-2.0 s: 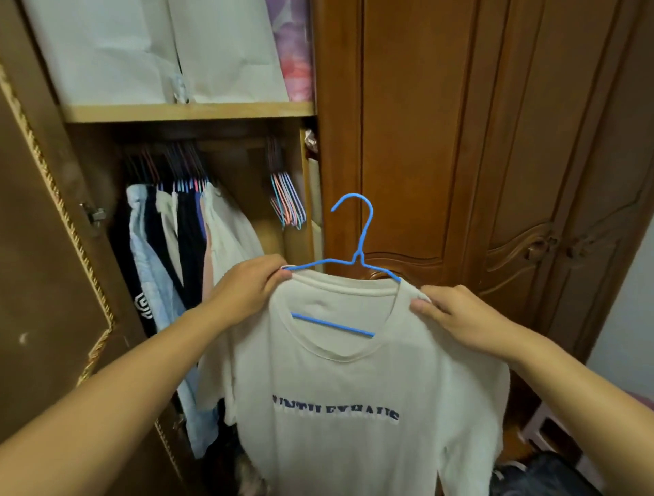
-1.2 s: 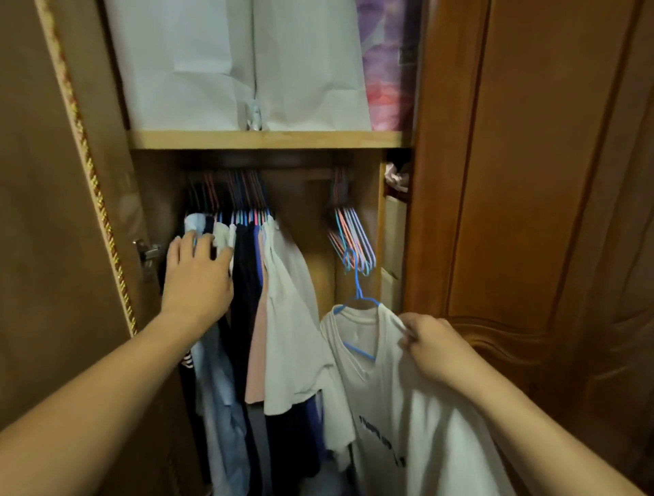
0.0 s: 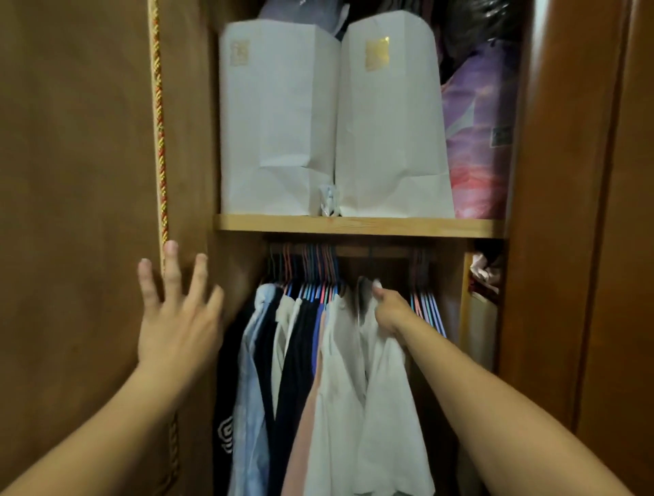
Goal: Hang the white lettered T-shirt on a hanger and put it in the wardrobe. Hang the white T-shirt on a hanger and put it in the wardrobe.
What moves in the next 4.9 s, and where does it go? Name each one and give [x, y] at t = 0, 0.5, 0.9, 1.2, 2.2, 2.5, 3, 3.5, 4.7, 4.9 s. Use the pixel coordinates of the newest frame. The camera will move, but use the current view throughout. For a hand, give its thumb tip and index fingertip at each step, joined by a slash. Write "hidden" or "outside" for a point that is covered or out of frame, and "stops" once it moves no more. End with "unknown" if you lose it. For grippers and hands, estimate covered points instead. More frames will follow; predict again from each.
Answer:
white T-shirt with dark lettering: [386, 409] [368, 437] [356, 432] [356, 430] [356, 430] [356, 430] hidden hidden hidden hidden
turquoise hanger: hidden [414, 330] [414, 330] [410, 303] [393, 409] outside hidden hidden hidden hidden
left hand: [210, 319]/[202, 303] [218, 323]/[201, 316] [215, 324]/[201, 316] [215, 324]/[201, 317] [305, 426]/[306, 408] outside unknown
right hand: [383, 309]/[373, 286] [330, 340]/[336, 320] [349, 358]/[347, 343] [423, 332]/[425, 315] outside/[428, 494] outside unknown

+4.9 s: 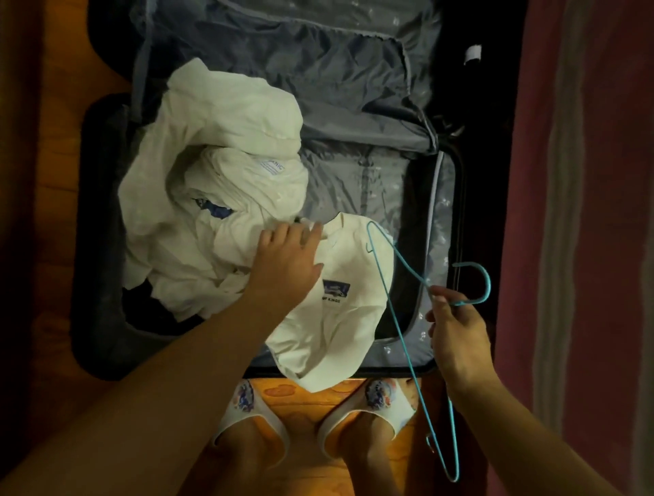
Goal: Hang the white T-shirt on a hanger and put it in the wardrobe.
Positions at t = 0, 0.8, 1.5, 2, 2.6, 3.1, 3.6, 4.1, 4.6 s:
white T-shirt with small purple graphic: [332, 302] outside hidden hidden hidden hidden hidden hidden hidden
turquoise hanger: [421, 307] [556, 392] hidden hidden hidden hidden hidden hidden hidden
left hand: [317, 266]/[312, 228] [200, 379]/[288, 356] unknown
right hand: [442, 296]/[430, 287] [558, 367]/[539, 376] unknown

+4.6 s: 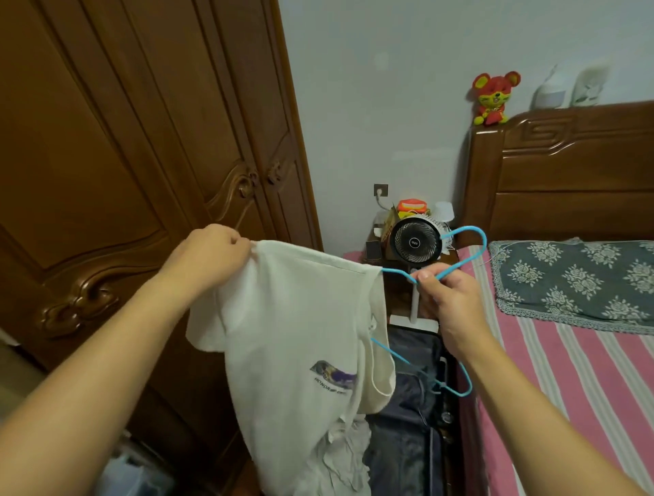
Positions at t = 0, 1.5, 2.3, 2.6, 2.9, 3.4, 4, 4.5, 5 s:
white T-shirt with small purple graphic: [296, 358] [328, 382] [235, 387] [191, 376] [186, 375] [147, 398] [95, 359] outside outside
turquoise hanger: [414, 281] [266, 265] [142, 263] [71, 250] [57, 256] outside outside outside outside
left hand: [243, 235]/[237, 256] [230, 277]/[241, 270] [79, 298]/[83, 305] [1, 292]/[13, 296] outside outside outside unknown
right hand: [419, 274]/[411, 281] [353, 287]/[357, 294] [246, 266]/[260, 270] [260, 285]/[259, 270] [216, 230]/[222, 246] [103, 276]/[105, 287] outside outside outside

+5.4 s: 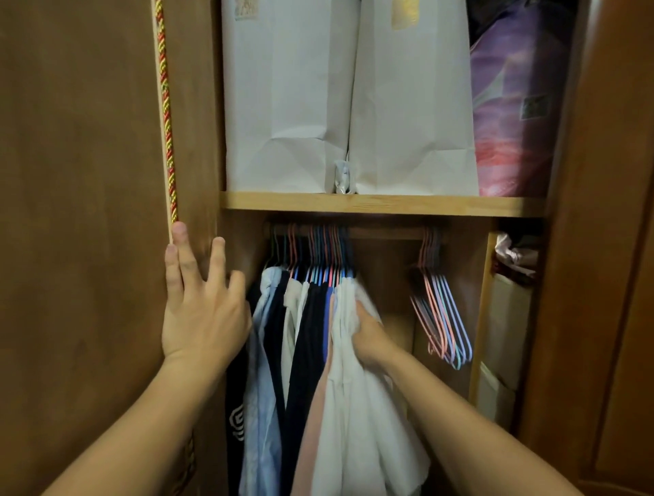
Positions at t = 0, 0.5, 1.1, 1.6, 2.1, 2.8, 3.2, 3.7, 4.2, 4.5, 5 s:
pink hanger: [429, 312] [426, 292] [423, 292] [401, 300] outside hidden hidden hidden hidden hidden hidden
left hand: [232, 295]/[220, 295] [233, 298]/[219, 297] [233, 303]/[217, 302] [236, 310]/[224, 302] outside unknown
right hand: [352, 328]/[354, 291] [436, 339]/[430, 324] [437, 325]/[435, 304] [421, 345]/[421, 338] outside unknown

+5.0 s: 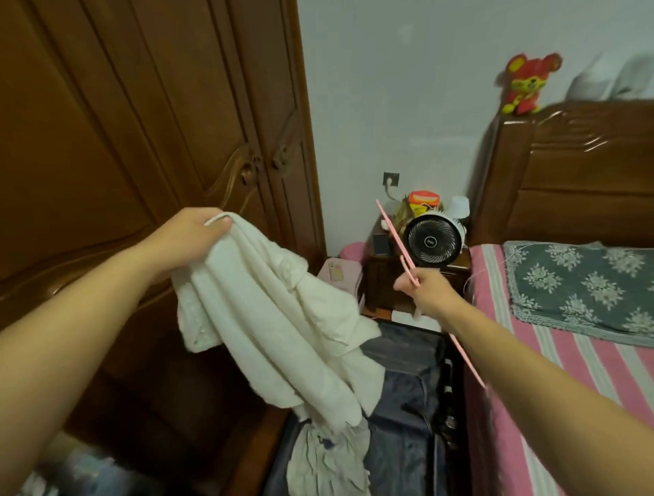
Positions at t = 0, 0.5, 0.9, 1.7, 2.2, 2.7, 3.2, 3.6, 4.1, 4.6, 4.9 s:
plain white T-shirt: [286, 322] [244, 327] [268, 363] [402, 385] [404, 365] [341, 395] [373, 423] [376, 417] [378, 428] [363, 448] [386, 464]
pink hanger: [417, 284] [358, 347] [405, 304] [418, 315] [532, 366] [453, 347] [465, 321] [513, 365] [488, 401] [502, 465] [461, 430]
left hand: [232, 218]/[242, 233] [245, 215]/[259, 229] [178, 263]/[169, 279] [352, 405]/[320, 379] [350, 308]/[352, 299] [404, 326]/[422, 314] [266, 361]/[288, 367] [301, 350]/[339, 339] [332, 380]/[355, 336] [352, 418]/[375, 384] [396, 417]/[434, 380]
right hand: [398, 288]/[394, 289] [310, 332]/[319, 322] [359, 264]/[353, 269] [383, 240]/[380, 246] [482, 294]/[468, 300] [391, 324]/[394, 284] [409, 296]/[410, 293] [454, 352]/[463, 349] [472, 398]/[472, 364] [487, 443]/[503, 461] [448, 417]/[457, 436]

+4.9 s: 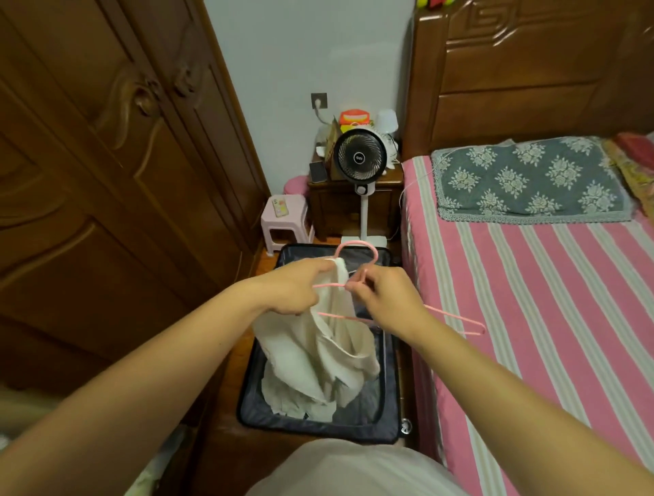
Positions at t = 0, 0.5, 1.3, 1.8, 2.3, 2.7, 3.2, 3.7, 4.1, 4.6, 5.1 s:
plain white T-shirt: [317, 343] [324, 320] [274, 328] [278, 332] [207, 324] [147, 332] [134, 336] [157, 318] [158, 316] [124, 347] [81, 380]
pink hanger: [358, 291] [367, 239] [246, 191] [233, 235] [176, 178] [98, 180] [82, 193] [23, 165] outside outside outside
left hand: [306, 295]/[339, 261] [354, 231]/[347, 237] [231, 196]/[236, 196] [212, 234]/[218, 235] [109, 205]/[131, 200] [10, 229]/[6, 238] [5, 234]/[30, 242] outside outside outside outside
right hand: [348, 285]/[354, 296] [358, 230]/[361, 241] [404, 290]/[371, 280] [378, 191]/[358, 197] [228, 182]/[265, 181] [163, 162]/[184, 165] [185, 191]/[194, 190] [188, 180]/[162, 151] [143, 144]/[149, 149] [76, 169]/[86, 180] [34, 207]/[39, 212]

